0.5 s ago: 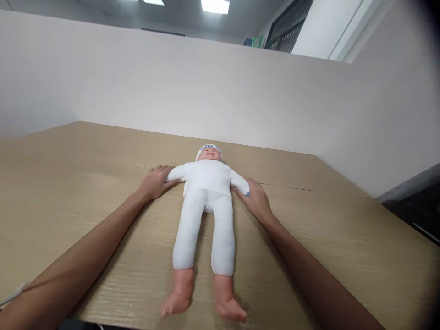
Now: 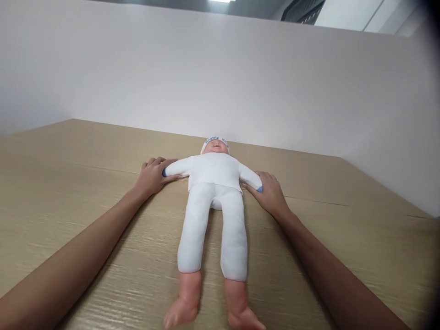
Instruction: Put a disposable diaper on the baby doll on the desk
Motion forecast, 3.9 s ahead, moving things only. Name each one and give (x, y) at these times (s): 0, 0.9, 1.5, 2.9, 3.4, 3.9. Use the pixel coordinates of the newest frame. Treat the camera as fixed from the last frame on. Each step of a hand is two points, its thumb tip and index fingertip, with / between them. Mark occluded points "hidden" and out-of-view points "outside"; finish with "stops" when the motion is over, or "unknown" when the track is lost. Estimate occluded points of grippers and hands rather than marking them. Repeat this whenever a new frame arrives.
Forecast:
left hand: (180, 174)/(177, 160) (168, 161)/(167, 164) (167, 160)/(165, 165) unknown
right hand: (244, 182)/(250, 176) (258, 184)/(257, 178) (258, 184)/(258, 175) unknown

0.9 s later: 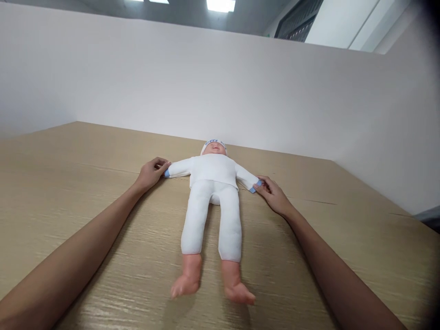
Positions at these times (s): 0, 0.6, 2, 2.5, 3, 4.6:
baby doll in white outfit: (214, 176) (214, 174) (213, 177) (213, 177) (213, 177) (215, 164)

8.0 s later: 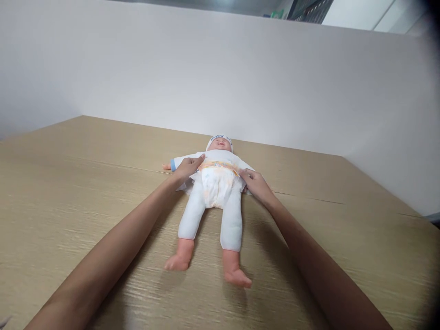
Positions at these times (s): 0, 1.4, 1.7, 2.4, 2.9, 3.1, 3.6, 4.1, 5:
left hand: (210, 153)/(196, 169) (240, 186)/(239, 167) (237, 186)/(240, 160) (211, 168)/(209, 156) (185, 186)/(176, 187) (183, 169)/(176, 176) (199, 153)/(199, 163) (204, 161)/(198, 170) (215, 207)/(200, 207)
right hand: (238, 169)/(238, 179) (238, 168)/(245, 181) (233, 165)/(234, 175) (249, 191)/(249, 168) (200, 173)/(196, 169) (200, 177)/(198, 171) (207, 163)/(213, 170) (213, 164)/(216, 165) (221, 212)/(227, 215)

